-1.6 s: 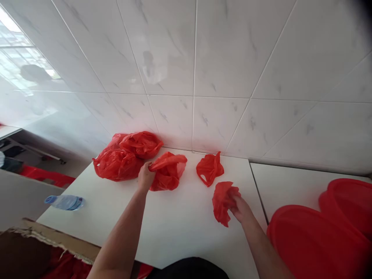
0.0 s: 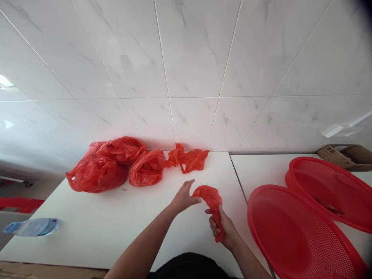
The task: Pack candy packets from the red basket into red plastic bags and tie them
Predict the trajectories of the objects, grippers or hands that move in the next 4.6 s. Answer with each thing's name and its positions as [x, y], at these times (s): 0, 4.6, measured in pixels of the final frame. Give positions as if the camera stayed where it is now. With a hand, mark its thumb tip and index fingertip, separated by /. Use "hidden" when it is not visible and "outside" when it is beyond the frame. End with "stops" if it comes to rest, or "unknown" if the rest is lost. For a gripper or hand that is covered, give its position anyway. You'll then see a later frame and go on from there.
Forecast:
red plastic bag: [212, 201] [194, 207]
left hand: [198, 199]/[195, 182] [175, 196]/[176, 201]
right hand: [219, 204]/[207, 212] [210, 197]/[207, 200]

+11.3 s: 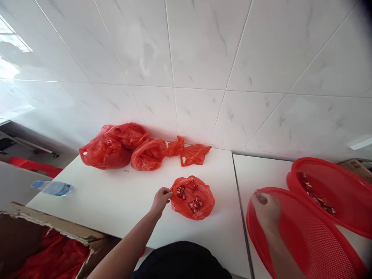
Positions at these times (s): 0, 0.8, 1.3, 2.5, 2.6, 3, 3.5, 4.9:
red plastic bag: [192, 198] [189, 199] [182, 198] [179, 207] [179, 205] [181, 200] [187, 181] [189, 182]
left hand: [173, 193]/[170, 194] [171, 193]/[168, 193] [162, 175]/[160, 171] [179, 188]/[184, 192] [178, 186]/[181, 189] [180, 179]/[179, 181] [181, 170]/[182, 171] [174, 171]/[175, 172]

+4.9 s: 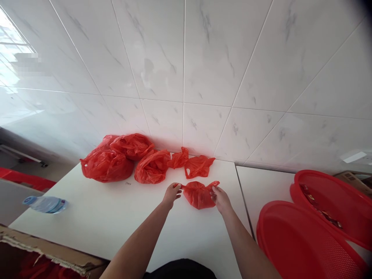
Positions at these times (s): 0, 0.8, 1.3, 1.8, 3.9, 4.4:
red plastic bag: [199, 195] [179, 184] [150, 194] [124, 203] stops
red plastic bag: [199, 166] [199, 166] [201, 170] [196, 204] [196, 201] [200, 200]
left hand: [183, 184]/[182, 184] [169, 186]/[172, 186] [139, 196]/[142, 196] [186, 204]/[180, 189] [189, 211]/[191, 200] [185, 195]/[191, 193]
right hand: [211, 186]/[212, 188] [206, 181]/[203, 176] [204, 183]/[202, 175] [215, 205]/[213, 199] [212, 196]/[207, 193] [218, 198]/[215, 197]

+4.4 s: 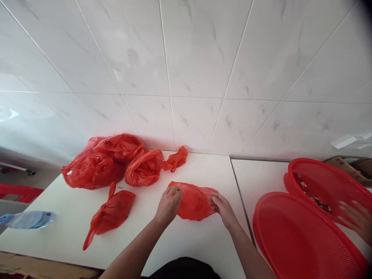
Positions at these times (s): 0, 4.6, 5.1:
red plastic bag: [194, 201] [199, 210] [200, 211]
red and gold candy packet: hidden [264, 227] [236, 218]
left hand: [179, 198]/[184, 195] [180, 209]/[176, 198] [179, 209]/[174, 199]

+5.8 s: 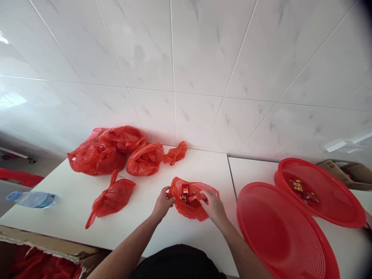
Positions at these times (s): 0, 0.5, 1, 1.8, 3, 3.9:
red plastic bag: [192, 200] [193, 201] [200, 192] [192, 205] stops
left hand: [175, 198]/[172, 188] [173, 193]/[172, 188] [174, 181]/[176, 179] [188, 191]/[190, 186] [182, 200]/[182, 201] [190, 216]/[188, 188]
right hand: [204, 199]/[201, 194] [212, 198]/[216, 199] [225, 174]/[225, 178] [191, 178]/[189, 191] [203, 188]/[199, 184] [191, 212]/[193, 195]

